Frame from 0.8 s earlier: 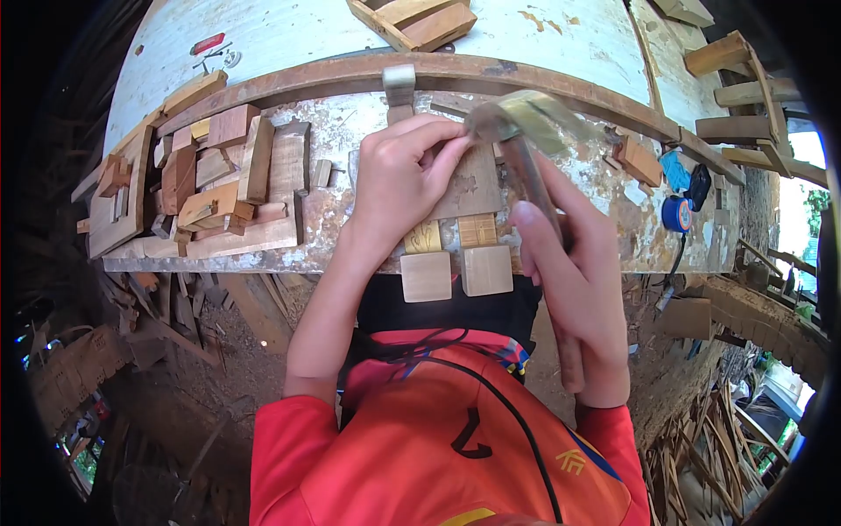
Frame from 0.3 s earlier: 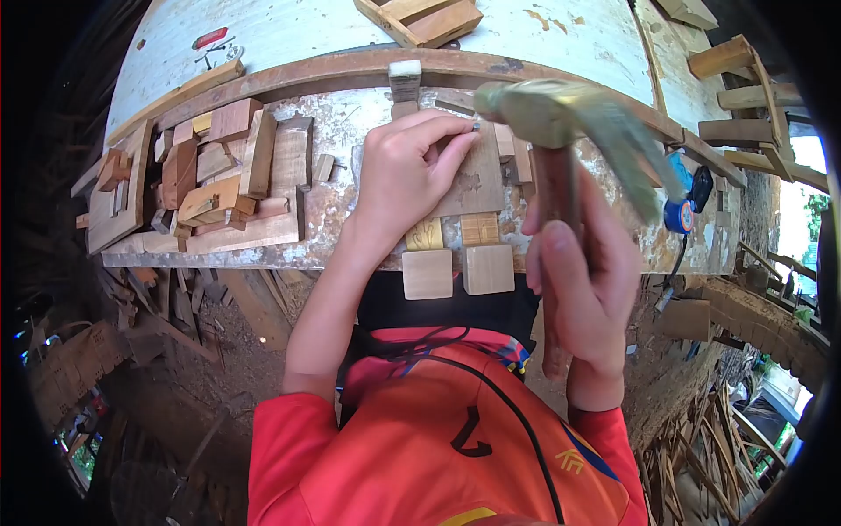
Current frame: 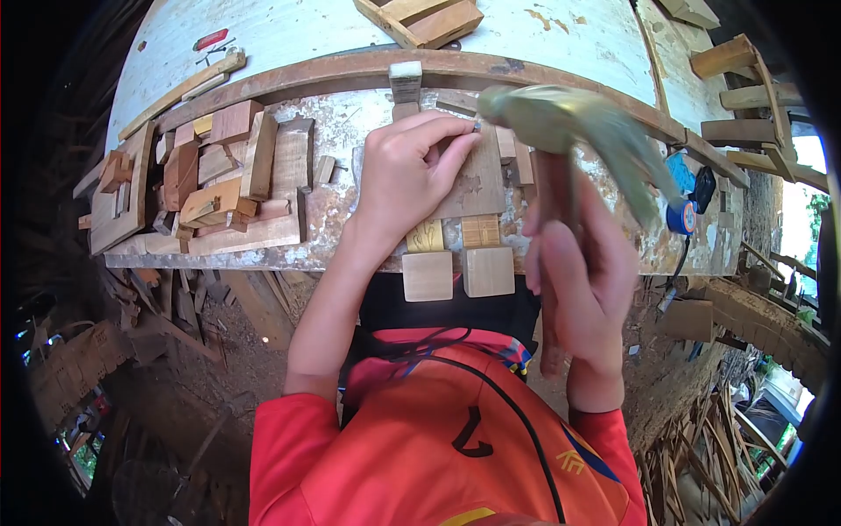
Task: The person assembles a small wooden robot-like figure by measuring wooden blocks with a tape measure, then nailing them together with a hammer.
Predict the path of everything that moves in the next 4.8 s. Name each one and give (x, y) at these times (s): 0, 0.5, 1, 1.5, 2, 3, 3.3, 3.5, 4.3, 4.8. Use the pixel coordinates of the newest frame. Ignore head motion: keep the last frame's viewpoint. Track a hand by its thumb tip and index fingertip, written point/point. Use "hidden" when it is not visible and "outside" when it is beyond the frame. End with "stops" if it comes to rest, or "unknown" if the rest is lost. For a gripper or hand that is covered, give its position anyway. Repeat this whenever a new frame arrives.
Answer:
claw hammer with wooden handle: (559, 200) (580, 199) (524, 205) (524, 205) (525, 205) (541, 194) (540, 193) (534, 189) (515, 205) (513, 204)
small metal nail: (476, 129) (475, 131) (471, 129) (459, 120) (458, 122) (461, 122) (462, 123) (462, 123) hidden hidden
left hand: (467, 140)/(464, 131) (468, 141)/(466, 130) (465, 136)/(463, 127) (457, 129)/(454, 121) (457, 130)/(451, 123) (460, 135)/(460, 125) (463, 136)/(459, 125) (456, 131)/(452, 122) (337, 108)/(324, 106) (167, 60)/(164, 71)
right hand: (539, 223)/(533, 163) (553, 217)/(550, 154) (534, 160)/(506, 147) (529, 160)/(508, 153) (529, 161)/(508, 151) (541, 206)/(534, 142) (538, 196)/(528, 142) (537, 161)/(518, 129) (516, 154)/(495, 137) (517, 155)/(497, 136)

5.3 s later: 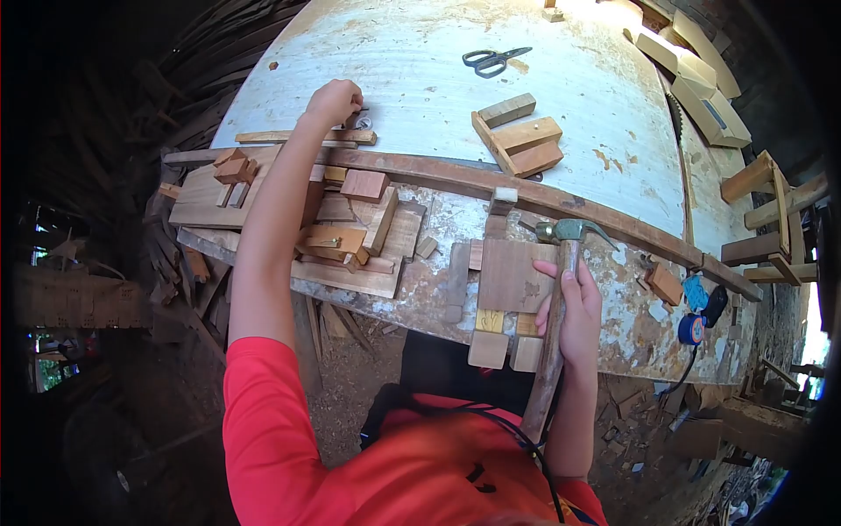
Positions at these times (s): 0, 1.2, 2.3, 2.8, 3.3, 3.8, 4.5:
left hand: (353, 108)/(356, 104) (364, 124)/(353, 124) (336, 115)/(338, 104) (185, 224)/(183, 213) (192, 454)/(191, 457) (259, 522)/outside (279, 516)/(278, 521)

